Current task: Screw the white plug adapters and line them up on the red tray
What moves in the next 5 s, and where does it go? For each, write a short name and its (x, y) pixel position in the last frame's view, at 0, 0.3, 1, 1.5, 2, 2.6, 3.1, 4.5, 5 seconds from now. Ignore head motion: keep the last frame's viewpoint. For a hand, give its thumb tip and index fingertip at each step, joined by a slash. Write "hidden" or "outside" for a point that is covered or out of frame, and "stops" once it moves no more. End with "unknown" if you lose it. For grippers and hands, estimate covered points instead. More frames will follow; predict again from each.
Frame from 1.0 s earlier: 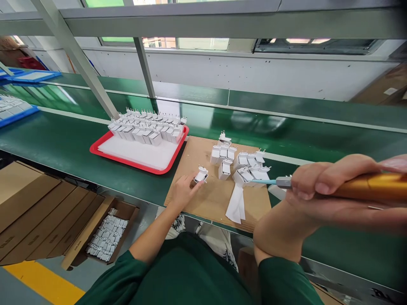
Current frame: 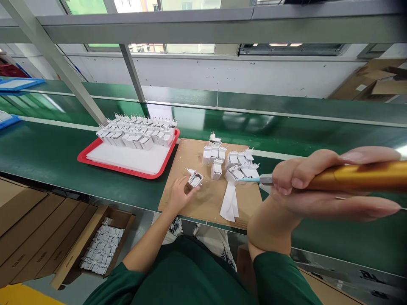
white plug adapter: (195, 180) (208, 179) (222, 181) (222, 180) (222, 180) (222, 180) (243, 184) stops
gold pen-shaped tool with blue tip: (347, 177) (356, 177) outside outside outside outside outside stops
left hand: (195, 185)/(193, 176) (208, 187)/(208, 176) (220, 186)/(227, 174) (221, 186)/(227, 174) (222, 186)/(227, 174) (222, 188)/(225, 177) (243, 194)/(243, 178) stops
right hand: (405, 208)/(349, 164) (395, 211)/(355, 164) (399, 207)/(363, 167) outside/(359, 172) outside/(366, 166) outside/(368, 170) outside/(366, 170) outside/(362, 168) outside/(364, 167)

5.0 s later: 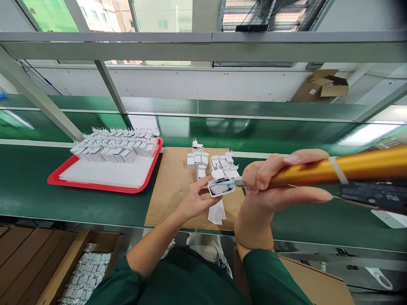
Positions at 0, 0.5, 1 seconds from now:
white plug adapter: (221, 187) (199, 189) (192, 191)
gold pen-shaped tool with blue tip: (318, 172) (307, 168) (298, 170)
left hand: (223, 197)/(220, 181) (200, 198)/(200, 184) (190, 191)/(193, 185)
right hand: (333, 201)/(293, 167) (365, 239)/(290, 161) (330, 221)/(286, 163)

